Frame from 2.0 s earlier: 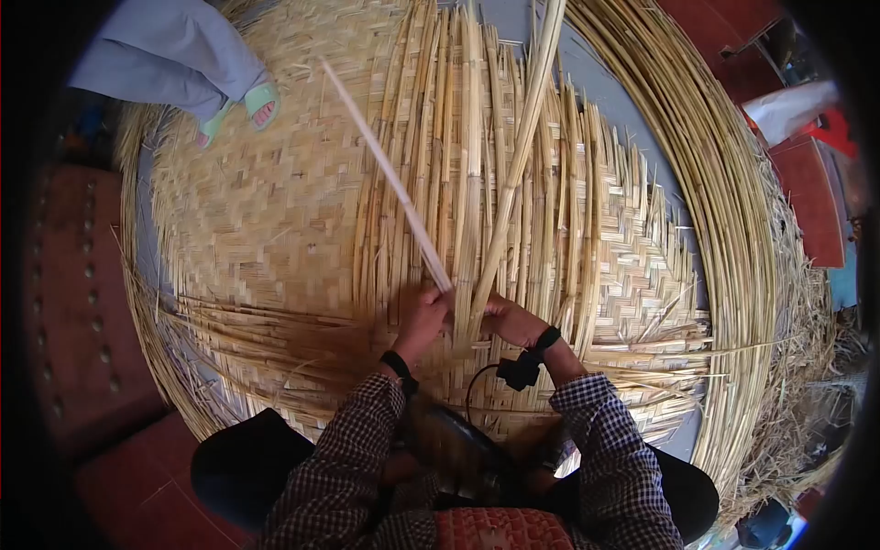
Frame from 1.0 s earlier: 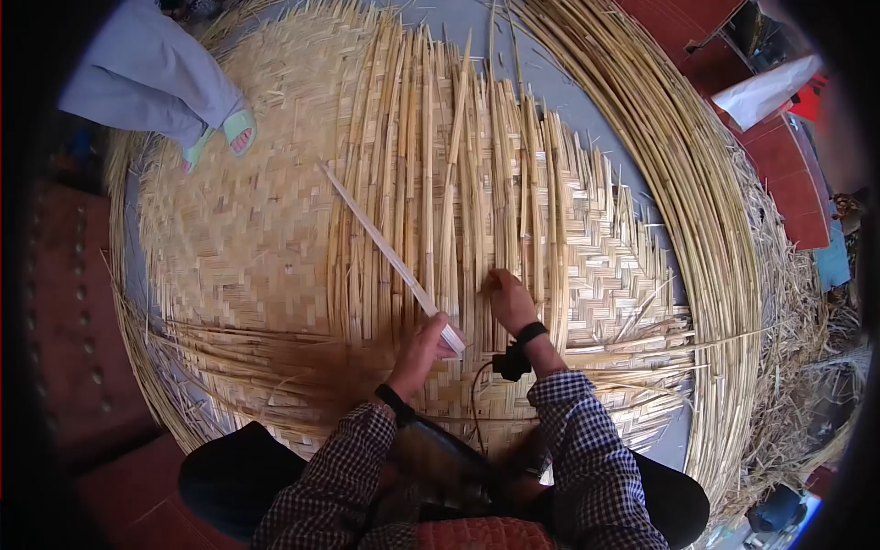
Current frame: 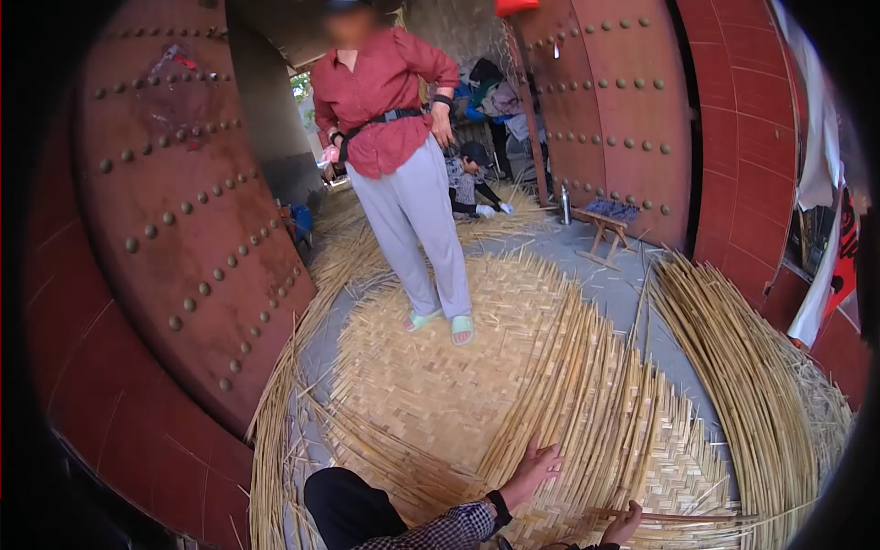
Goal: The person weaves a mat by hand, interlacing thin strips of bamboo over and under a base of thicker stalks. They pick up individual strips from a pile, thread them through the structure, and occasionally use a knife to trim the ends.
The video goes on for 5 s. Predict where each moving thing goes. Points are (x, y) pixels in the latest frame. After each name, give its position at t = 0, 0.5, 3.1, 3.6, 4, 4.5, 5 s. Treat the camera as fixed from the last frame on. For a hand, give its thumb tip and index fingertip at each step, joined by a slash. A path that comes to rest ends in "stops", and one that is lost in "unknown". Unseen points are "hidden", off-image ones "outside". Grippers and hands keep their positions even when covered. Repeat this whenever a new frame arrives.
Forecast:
bamboo weft strip: hidden hidden hidden hidden hidden (625, 520) (635, 502)
left hand: (553, 447)/(537, 435) (331, 428)/(397, 355) (290, 446)/(300, 432) (216, 453)/(245, 394) (294, 413)/(314, 381) (569, 478)/(571, 477) (612, 509)/(607, 506)
right hand: (622, 515)/(639, 504) (525, 487)/(582, 440) outside outside/(548, 515) outside/(564, 524) outside (617, 525)/(616, 522)

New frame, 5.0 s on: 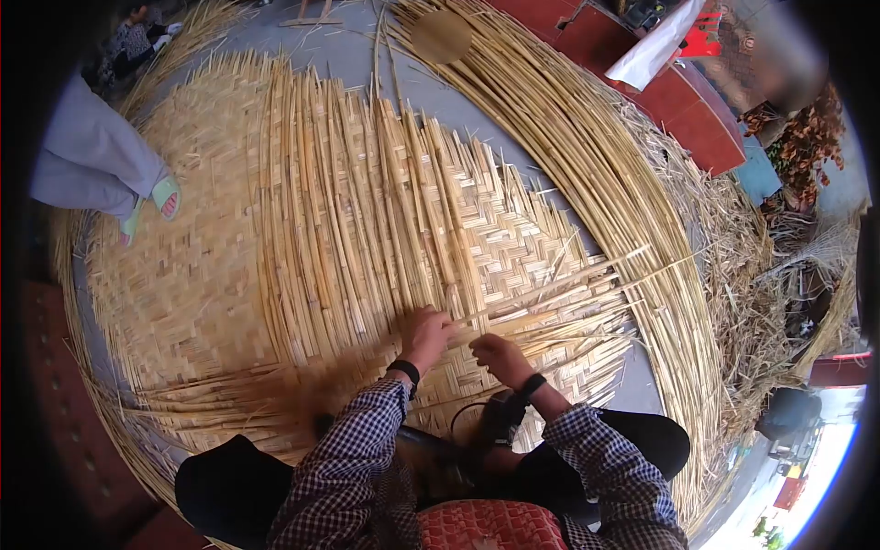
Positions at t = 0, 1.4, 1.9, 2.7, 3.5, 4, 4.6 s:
dark-bladed knife: (429, 441) (429, 441) (429, 441) (429, 441) (429, 441) (420, 464) (428, 452)
bamboo weft strip: (481, 315) (519, 313) (497, 312) (471, 322) hidden hidden hidden
left hand: (456, 331)/(447, 328) (427, 356)/(433, 323) (424, 354)/(429, 326) (419, 360)/(426, 334) (470, 487)/(467, 475) (419, 456)/(425, 457) (445, 432)/(447, 430)
right hand: (477, 352)/(472, 346) (507, 297)/(503, 292) (515, 301)/(511, 294) (476, 345)/(477, 328) (422, 420)/(418, 410) (413, 429)/(412, 420) (586, 307)/(581, 295)

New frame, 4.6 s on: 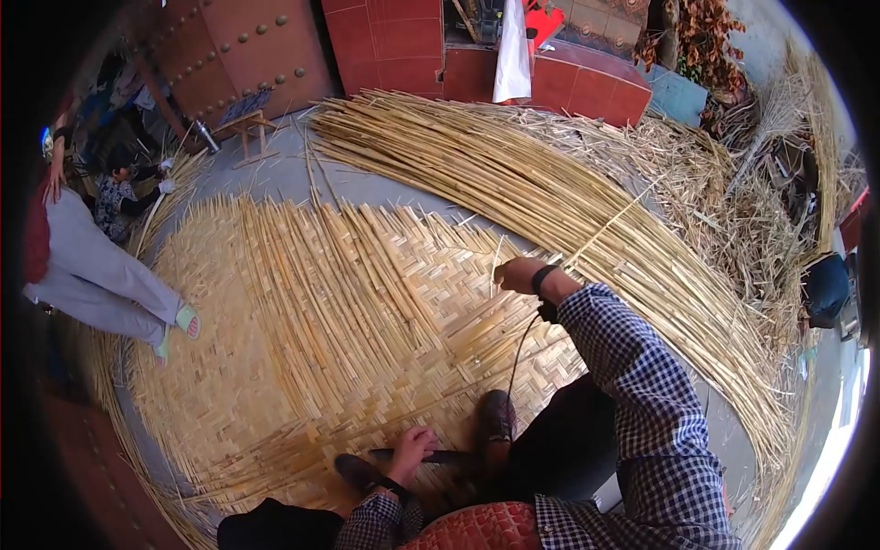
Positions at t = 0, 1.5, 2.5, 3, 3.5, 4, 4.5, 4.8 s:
bunch of bamboo strips: hidden hidden (551, 210) (561, 442) (425, 365) (410, 428) (419, 419) (409, 425)
left hand: (429, 432)/(433, 431) (380, 376)/(382, 378) (514, 293)/(563, 292) (422, 258)/(488, 238) (174, 425)/(177, 414) (275, 505)/(278, 499) (339, 445)/(337, 442) (375, 442)/(375, 441)
right hand: (502, 287)/(497, 281) (593, 178)/(595, 177) (790, 303)/(789, 292) (814, 434)/(825, 426) (666, 287)/(660, 272) (547, 358)/(535, 341) (497, 360)/(485, 352) (542, 313)/(533, 306)

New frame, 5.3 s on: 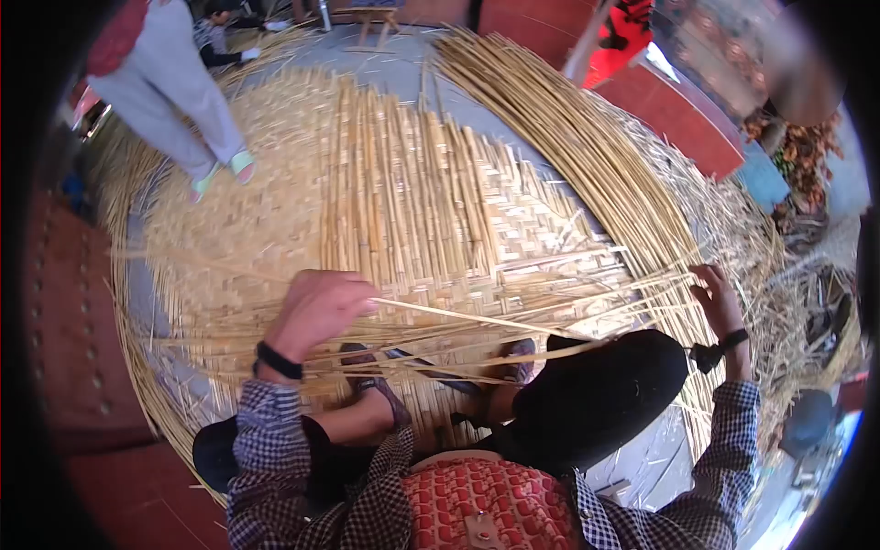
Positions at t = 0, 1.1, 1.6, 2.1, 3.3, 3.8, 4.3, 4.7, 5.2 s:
wide split-ended bamboo strip: hidden hidden (379, 350) (386, 346) (318, 316) (329, 307) (331, 315) (335, 315) (358, 325)
left hand: (376, 309)/(373, 303) (397, 339)/(395, 336) (368, 348)/(367, 348) (387, 351)/(390, 342) (288, 313)/(286, 312) (301, 298)/(296, 302) (302, 305)/(297, 302) (304, 309)/(299, 307) (274, 309)/(272, 308)
right hand: (696, 289)/(694, 271) (614, 429)/(610, 413) (461, 356)/(453, 351) (456, 350)/(455, 333) (459, 334)/(455, 328) (466, 322)/(465, 318) (468, 343)/(465, 338) (477, 338)/(473, 333) (467, 346)/(470, 338)

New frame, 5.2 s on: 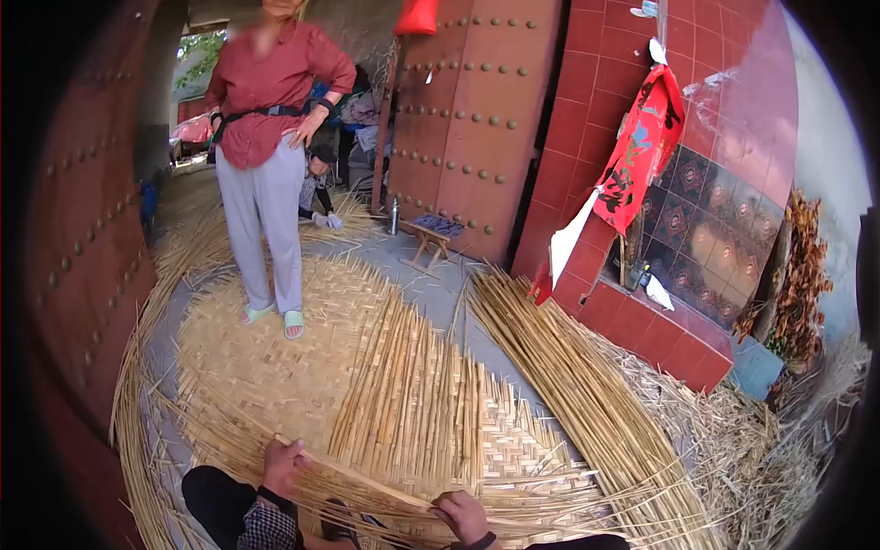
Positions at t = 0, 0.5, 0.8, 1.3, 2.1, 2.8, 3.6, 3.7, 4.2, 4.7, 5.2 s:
wide split-ended bamboo strip: (360, 478) (333, 489) (313, 483) (337, 488) (317, 475) (495, 485) (489, 475) (478, 478) (372, 458) (373, 453) (411, 460)
left hand: (302, 443)/(300, 441) (300, 449)/(296, 442) (306, 454)/(300, 443) (354, 484)/(354, 475) (285, 433)/(284, 424) (326, 463)/(342, 447) (303, 424)/(298, 419) (302, 430)/(297, 427) (343, 449)/(343, 453) (333, 451)/(330, 457) (370, 479)/(371, 477)
right hand: (436, 517)/(439, 512) (435, 525)/(440, 520) (431, 524)/(430, 521) (414, 544)/(418, 534) (442, 520)/(446, 522) (421, 474)/(427, 470) (518, 470)/(517, 464) (508, 468)/(508, 461) (513, 472)/(508, 472) (475, 483)/(471, 485) (447, 497)/(447, 490)

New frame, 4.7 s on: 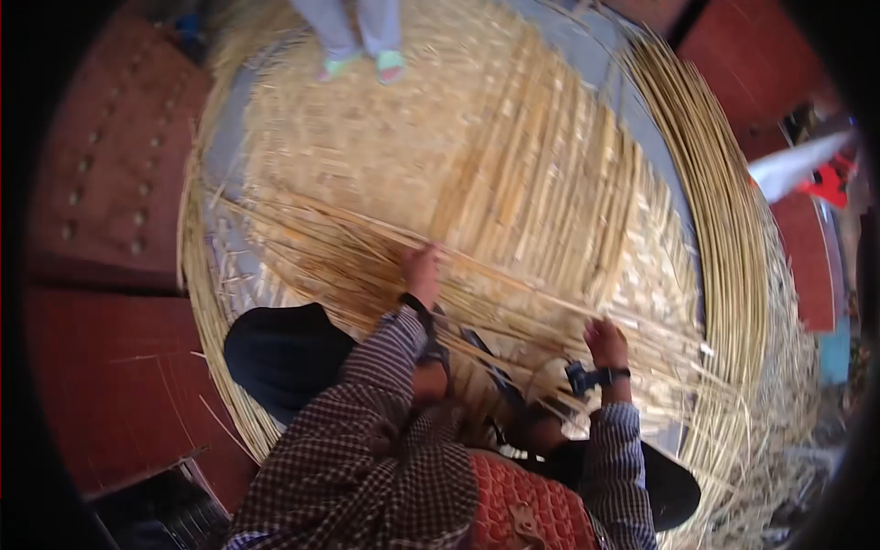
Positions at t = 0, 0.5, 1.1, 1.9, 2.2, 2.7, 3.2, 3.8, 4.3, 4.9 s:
wide split-ended bamboo strip: (502, 278) (561, 305) stops
long thin bamboo strip: hidden (472, 289) (470, 132) (520, 233) (508, 228) (501, 230) (543, 230) (510, 210) (471, 223) hidden
bamboo warp strip: hidden hidden hidden hidden hidden hidden hidden hidden (641, 220) (649, 174)
left hand: (437, 243)/(430, 252) (483, 291)/(484, 286) (484, 198)/(496, 199) (530, 317)/(538, 308) (519, 299)/(522, 288) (527, 285)/(530, 291) (548, 256)/(563, 274) (583, 287)/(579, 273) (554, 283)/(558, 275) (528, 241)/(535, 237)
right hand: (608, 320)/(601, 319) (572, 331)/(575, 323) (601, 353)/(628, 331) (536, 368)/(523, 367) (526, 376)/(527, 373) (548, 367)/(556, 367) (603, 359)/(605, 359) (601, 331)/(604, 322) (569, 306)/(574, 297) (601, 255)/(593, 255)

